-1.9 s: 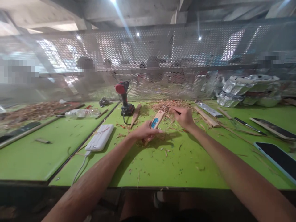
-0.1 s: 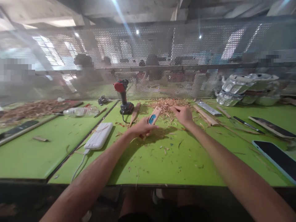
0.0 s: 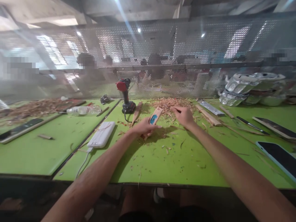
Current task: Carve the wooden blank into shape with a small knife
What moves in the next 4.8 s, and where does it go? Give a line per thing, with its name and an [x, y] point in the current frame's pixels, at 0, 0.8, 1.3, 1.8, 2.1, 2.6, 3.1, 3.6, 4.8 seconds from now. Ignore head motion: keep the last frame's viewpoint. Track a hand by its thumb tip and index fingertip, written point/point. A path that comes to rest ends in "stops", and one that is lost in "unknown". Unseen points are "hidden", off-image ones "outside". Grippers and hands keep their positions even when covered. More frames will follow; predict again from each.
wooden blank with blue label: [153, 121] [154, 122] [154, 120] [158, 123] [153, 119] [158, 122] [160, 124] [159, 124] [155, 121]
small carving knife: [173, 107] [164, 112] [165, 111] [173, 108] [176, 106] [168, 112] stops
left hand: [164, 128]/[153, 125] [164, 128]/[155, 126] [164, 127]/[155, 125] [167, 128]/[158, 126] [163, 124]/[155, 123] [165, 128]/[160, 127] [166, 129]/[162, 127] [166, 129]/[160, 128] [161, 125]/[156, 124]
right hand: [171, 109]/[169, 108] [166, 112]/[163, 111] [168, 111]/[165, 110] unknown

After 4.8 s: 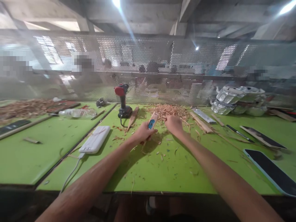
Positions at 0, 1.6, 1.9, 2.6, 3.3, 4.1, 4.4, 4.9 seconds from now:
wooden blank with blue label: [151, 126] [152, 127] [154, 130] stops
small carving knife: [164, 119] [163, 121] [165, 119] [174, 122] hidden hidden [167, 118] [165, 120]
left hand: [157, 130]/[152, 129] [156, 132]/[153, 130] [158, 135]/[155, 134] stops
right hand: [167, 118]/[165, 119] [168, 121]/[166, 122] [170, 119]/[170, 122] [177, 125]/[177, 125] unknown

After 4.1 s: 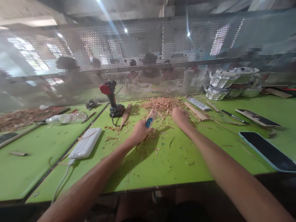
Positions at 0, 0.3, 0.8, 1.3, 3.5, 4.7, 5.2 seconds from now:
wooden blank with blue label: [148, 124] [148, 122] [148, 123] [149, 124] [147, 130] [137, 124] [138, 123]
small carving knife: hidden [160, 111] [159, 112] hidden hidden [153, 116] [152, 108]
left hand: [152, 128]/[150, 127] [153, 128]/[149, 127] [153, 129]/[149, 128] [157, 132]/[149, 128] [147, 145]/[144, 137] [145, 124]/[146, 122] [147, 121]/[145, 122]
right hand: [174, 112]/[174, 113] [163, 110]/[162, 110] [165, 113]/[164, 114] [174, 113]/[174, 115] [172, 112]/[173, 114] [150, 115]/[158, 123] [152, 110]/[150, 109]

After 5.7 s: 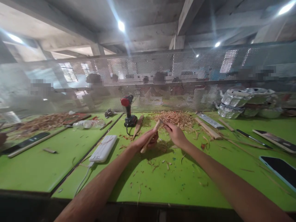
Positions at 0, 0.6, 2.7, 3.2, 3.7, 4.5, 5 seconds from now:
small carving knife: [163, 123] [163, 125] [166, 127] [175, 122] [174, 121] [172, 120] [175, 120]
right hand: [165, 125]/[163, 129] [165, 127]/[161, 129] [166, 127]/[164, 125] [176, 120]/[174, 125] unknown

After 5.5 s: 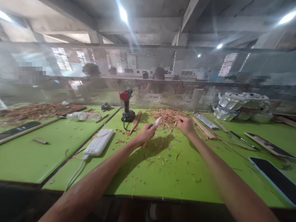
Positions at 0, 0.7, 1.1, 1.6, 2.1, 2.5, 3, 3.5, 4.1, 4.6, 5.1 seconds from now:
small carving knife: [177, 118] [158, 125] [169, 119] [158, 126] [172, 120] [163, 124] [156, 128] [180, 117] hidden hidden [166, 123]
left hand: [159, 124]/[156, 130] [162, 127]/[158, 129] [164, 133]/[160, 133] [163, 129]/[157, 130] [166, 134]/[159, 127] [162, 128]/[157, 128] [162, 130]/[153, 128] [166, 135]/[158, 129] [163, 130]/[158, 130] [163, 133]/[158, 132] [160, 129]/[157, 131]
right hand: [178, 117]/[175, 120] [161, 127]/[156, 127] [171, 120]/[168, 124] [161, 127]/[156, 128] [173, 118]/[172, 124] [163, 125]/[159, 126] [160, 130]/[156, 131] [176, 116]/[174, 122] unknown

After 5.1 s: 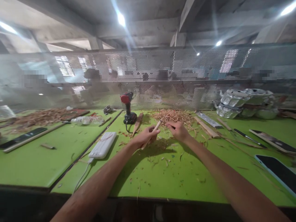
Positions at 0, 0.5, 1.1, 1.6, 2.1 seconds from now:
wooden blank with blue label: [152, 134] [153, 133] [154, 134] [154, 133] [133, 139]
left hand: [162, 131]/[159, 133] [165, 135]/[159, 133] [165, 134]/[159, 133] [165, 135]/[159, 133] [143, 146]/[141, 141]

